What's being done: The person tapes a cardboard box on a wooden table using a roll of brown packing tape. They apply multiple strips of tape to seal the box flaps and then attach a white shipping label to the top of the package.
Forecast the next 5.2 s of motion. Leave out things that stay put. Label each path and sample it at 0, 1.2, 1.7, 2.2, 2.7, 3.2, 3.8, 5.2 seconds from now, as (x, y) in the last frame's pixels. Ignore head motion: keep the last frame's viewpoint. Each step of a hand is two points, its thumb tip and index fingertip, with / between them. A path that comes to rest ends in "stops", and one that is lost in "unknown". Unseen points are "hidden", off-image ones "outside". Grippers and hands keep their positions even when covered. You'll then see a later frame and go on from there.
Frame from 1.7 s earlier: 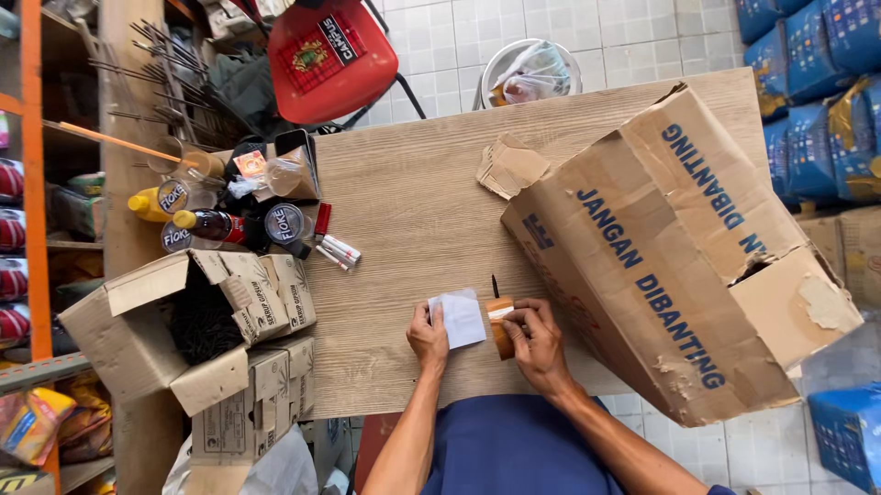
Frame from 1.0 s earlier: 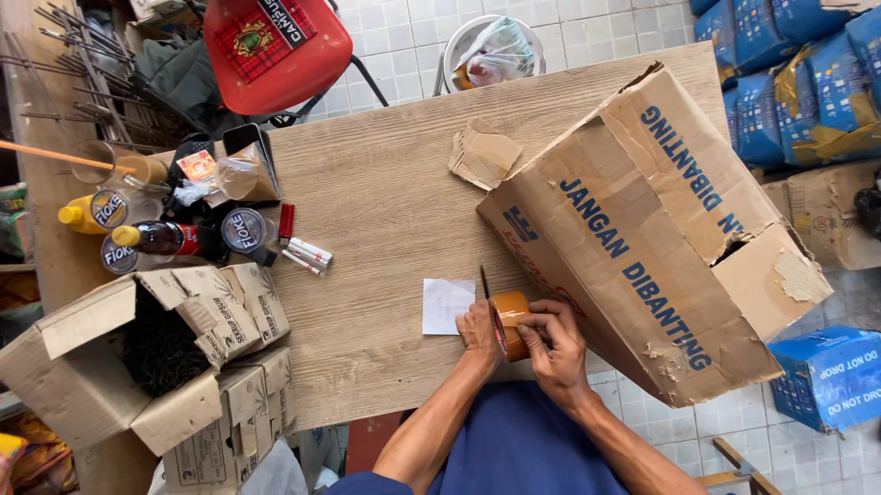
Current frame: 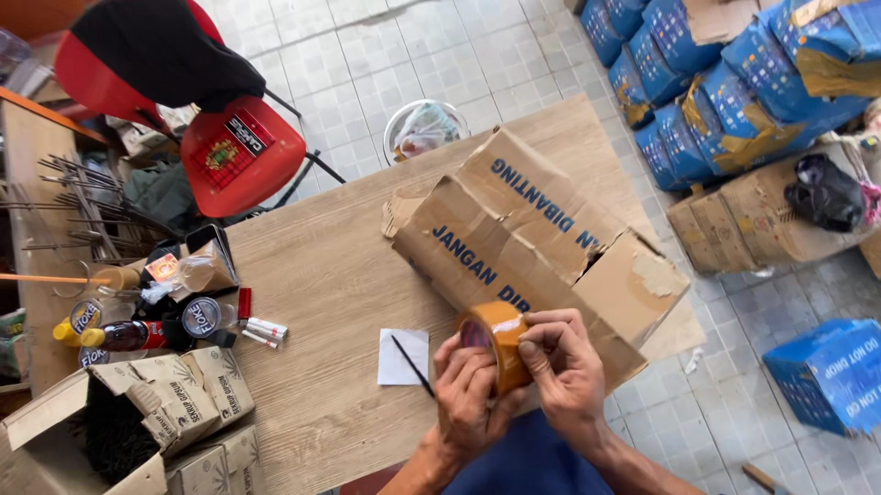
roll of brown packing tape: (496, 346) (533, 362) (541, 346) (544, 359) (470, 270) (437, 232) (460, 211) (626, 192)
cardboard box with blue lettering: (540, 254) (540, 254) (540, 254) (540, 254) (540, 254) (538, 273) (541, 243) (559, 267)
left hand: (520, 391)/(504, 375) (511, 328)/(496, 306) (528, 298)/(506, 321) (476, 313)/(466, 295) (407, 296)/(410, 299) (418, 276)/(416, 287) (473, 259)/(407, 268) (604, 325)/(612, 286)
right hand: (527, 342)/(524, 343) (483, 263)/(485, 266) (492, 254)/(486, 253) (543, 418)/(538, 329) (494, 283)/(439, 260) (465, 232)/(431, 224) (491, 221)/(455, 193) (629, 226)/(645, 191)

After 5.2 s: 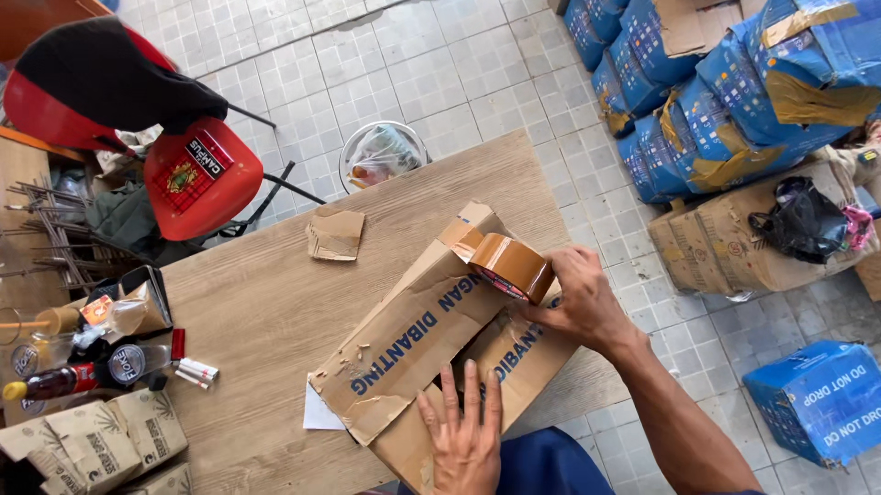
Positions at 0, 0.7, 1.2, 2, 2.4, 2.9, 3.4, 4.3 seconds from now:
roll of brown packing tape: (515, 269) (546, 309) (580, 401) (599, 441) (585, 421) stops
cardboard box with blue lettering: (447, 344) (446, 357) (451, 367) (474, 363) (471, 364) (476, 365) (469, 363) (481, 368)
left hand: (485, 411)/(493, 372) (535, 429)/(520, 343) (536, 418)/(516, 336) (446, 394)/(395, 296) (455, 382)/(397, 295) (539, 447)/(514, 334) (518, 357)/(492, 282) (626, 399)/(566, 357)
right hand: (514, 309)/(536, 269) (519, 333)/(557, 309) (549, 410)/(575, 371) (571, 424)/(605, 448) (571, 404)/(596, 436) (569, 410)/(596, 436) (561, 403)/(595, 430) (561, 403)/(586, 408)

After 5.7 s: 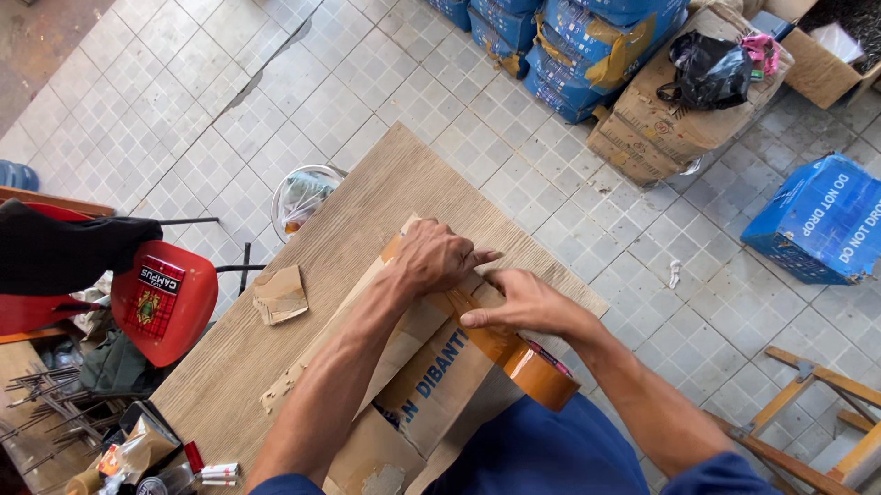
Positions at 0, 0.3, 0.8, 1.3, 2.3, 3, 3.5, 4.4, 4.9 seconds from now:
roll of brown packing tape: (542, 375) (542, 375) (542, 375) (538, 376) (550, 367) (600, 440) (574, 421) (539, 412) (468, 420)
left hand: (495, 253)/(454, 266) (492, 249)/(455, 261) (509, 282)/(466, 270) (528, 354)/(550, 290) (526, 361)/(521, 346) (534, 364)/(524, 343) (521, 316)/(538, 289) (521, 282)/(462, 291) (424, 434)/(411, 385)
right hand: (458, 325)/(488, 307) (448, 307)/(447, 289) (477, 355)/(464, 307) (511, 372)/(536, 331) (530, 365)/(535, 367) (597, 404)/(575, 401) (564, 385)/(546, 391) (536, 378)/(517, 375) (474, 390)/(454, 387)

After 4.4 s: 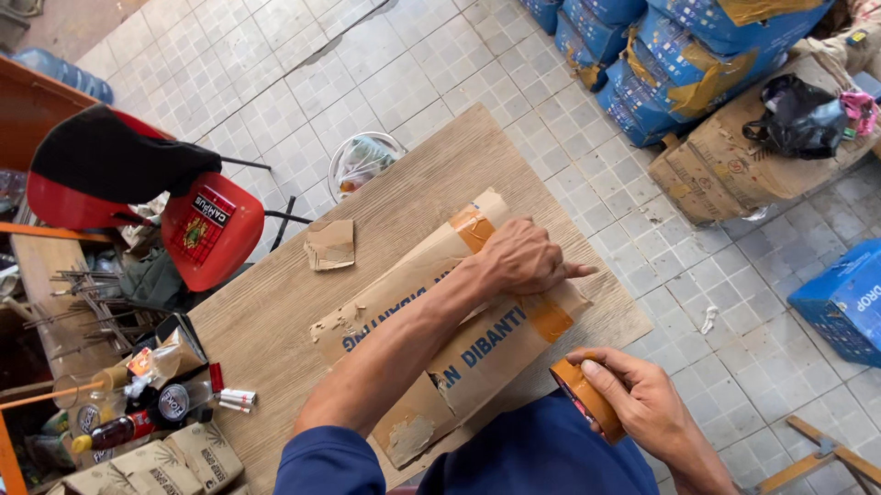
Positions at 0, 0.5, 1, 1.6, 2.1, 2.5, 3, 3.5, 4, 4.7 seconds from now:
roll of brown packing tape: (588, 399) (521, 386) (374, 421) (349, 423) (343, 416) (369, 478) outside outside (441, 490) (437, 484)
cardboard box with blue lettering: (447, 330) (452, 316) (452, 316) (452, 316) (452, 316) (449, 324) (447, 335) (452, 327) (452, 327) (470, 318)
left hand: (589, 273)/(528, 269) (491, 382)/(482, 336) (395, 406)/(386, 398) (318, 275)/(319, 276) (334, 294)/(324, 274) (319, 322)/(340, 306) (333, 359)/(307, 331) (408, 469)/(371, 402) (401, 474)/(383, 408) (380, 312)/(358, 309)
right hand: (587, 368)/(566, 361) (531, 360)/(509, 354) (408, 416)/(386, 381) (354, 437)/(362, 379) (351, 430)/(359, 378) (381, 465)/(383, 415) (434, 490)/(430, 455) (439, 493)/(436, 463) (441, 474)/(438, 455) (431, 460)/(447, 455)

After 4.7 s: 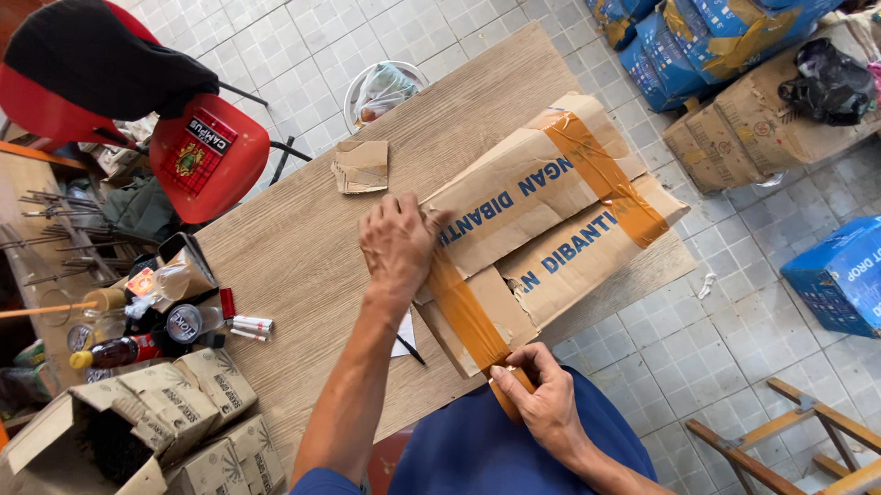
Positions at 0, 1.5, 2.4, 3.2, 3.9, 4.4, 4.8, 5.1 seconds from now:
roll of brown packing tape: (512, 389) (531, 385) hidden (512, 447) (558, 418) (526, 290) (490, 260) (436, 262)
left hand: (453, 213)/(415, 217) (505, 374)/(504, 365) (509, 373)/(510, 363) (506, 355)/(527, 326) (510, 334)/(523, 301) (519, 301)/(496, 271) (467, 264)/(468, 277) (386, 283)/(398, 292)
right hand: (494, 373)/(510, 369) (512, 386)/(508, 378) (530, 394)/(517, 404) (516, 439)/(512, 459) (560, 402)/(539, 384) (550, 282)/(491, 283) (498, 303)/(443, 227) (464, 268)/(408, 249)

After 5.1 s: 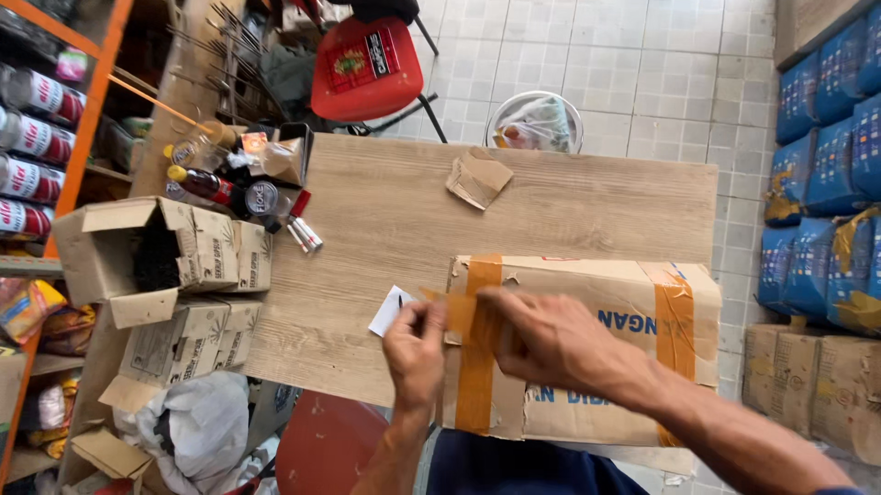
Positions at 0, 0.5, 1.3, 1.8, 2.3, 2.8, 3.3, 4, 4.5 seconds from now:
roll of brown packing tape: (493, 323) (500, 313) (712, 346) (767, 330) (722, 317) (721, 308) (711, 302) (726, 306) (714, 307)
cardboard box with blue lettering: (581, 351) (581, 351) (573, 351) (562, 347) (577, 341) (574, 338) (583, 335) (577, 335) (564, 334)
left hand: (441, 303)/(443, 316) (455, 288)/(455, 297) (488, 313)/(442, 269) (570, 376)/(611, 264) (754, 362)/(703, 267) (714, 299)/(694, 276) (742, 318)/(701, 291) (733, 309)/(686, 284) (696, 325)/(686, 310)
right hand: (511, 346)/(479, 296) (496, 343)/(489, 290) (680, 378)/(693, 314) (746, 350)/(749, 323) (703, 331)/(723, 321) (697, 317)/(728, 309) (697, 314)/(714, 314) (708, 317)/(722, 320) (703, 317)/(710, 319)

